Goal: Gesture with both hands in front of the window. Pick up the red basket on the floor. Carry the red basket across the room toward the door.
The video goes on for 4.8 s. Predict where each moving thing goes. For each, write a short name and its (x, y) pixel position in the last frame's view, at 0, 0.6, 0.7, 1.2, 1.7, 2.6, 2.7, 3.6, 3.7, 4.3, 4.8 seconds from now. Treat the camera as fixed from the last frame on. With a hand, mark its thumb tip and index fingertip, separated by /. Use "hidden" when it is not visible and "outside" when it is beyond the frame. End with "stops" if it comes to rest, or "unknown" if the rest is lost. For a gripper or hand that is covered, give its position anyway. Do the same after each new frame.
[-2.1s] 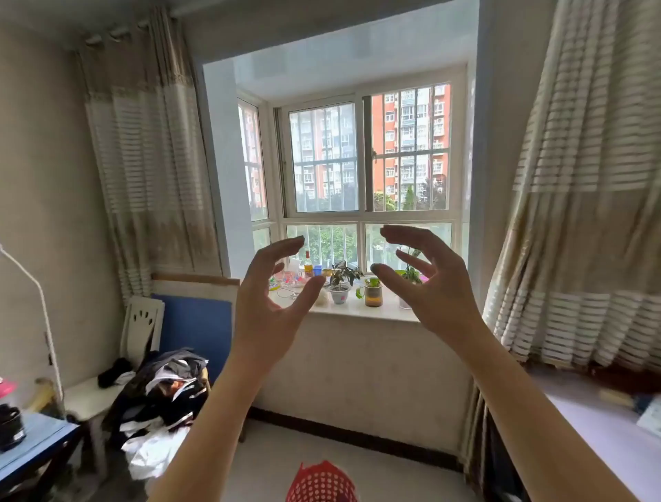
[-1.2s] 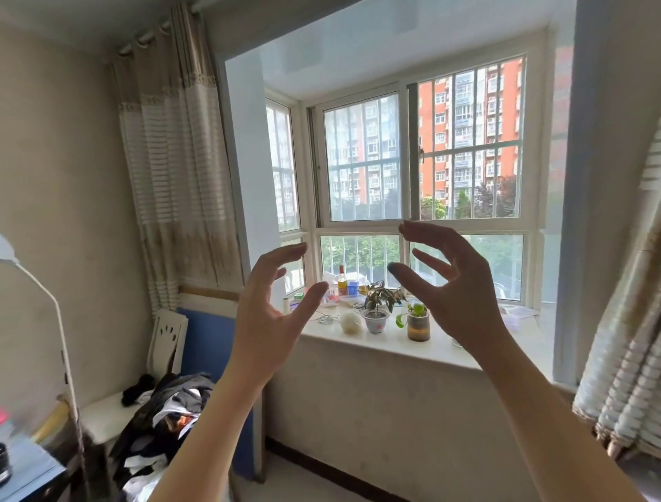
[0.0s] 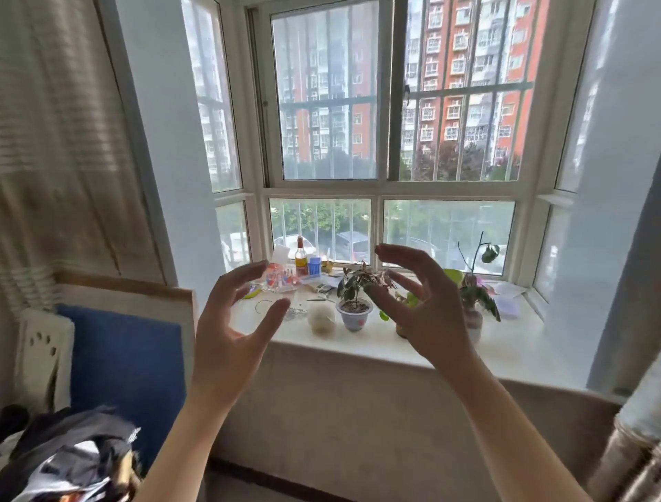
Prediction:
left hand: (287, 303)/(267, 263) (301, 351)/(289, 328) (302, 365)/(290, 344) (308, 454)/(299, 436) outside outside outside outside outside outside outside
right hand: (366, 286)/(379, 249) (359, 340)/(365, 315) (358, 354)/(364, 331) (356, 452)/(357, 427) outside outside outside outside outside outside outside

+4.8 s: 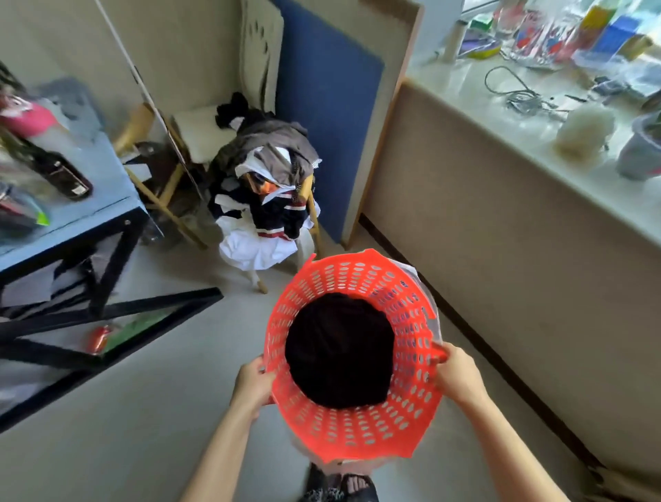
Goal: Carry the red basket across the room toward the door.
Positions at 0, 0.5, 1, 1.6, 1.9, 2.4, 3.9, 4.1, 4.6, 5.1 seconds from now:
red plastic basket with black clothing: (351, 355) (275, 413) outside outside hidden hidden hidden hidden hidden hidden
left hand: (279, 374)/(284, 367) (186, 492)/(194, 467) outside unknown
right hand: (435, 367)/(427, 347) (371, 367)/(357, 348) (205, 473)/(188, 463) outside outside unknown

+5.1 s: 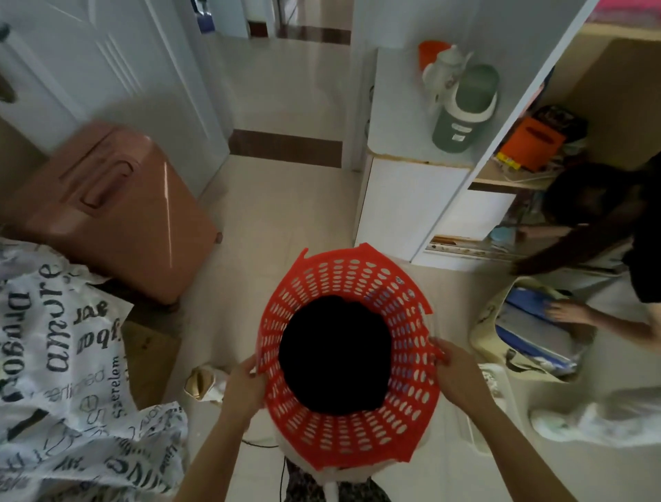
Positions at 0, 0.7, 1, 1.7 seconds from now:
left hand: (274, 369)/(279, 363) (291, 356)/(294, 346) (298, 355)/(300, 347) (306, 365)/(307, 359)
right hand: (429, 356)/(423, 347) (393, 349)/(389, 342) (385, 349)/(383, 348) (379, 360)/(380, 362)

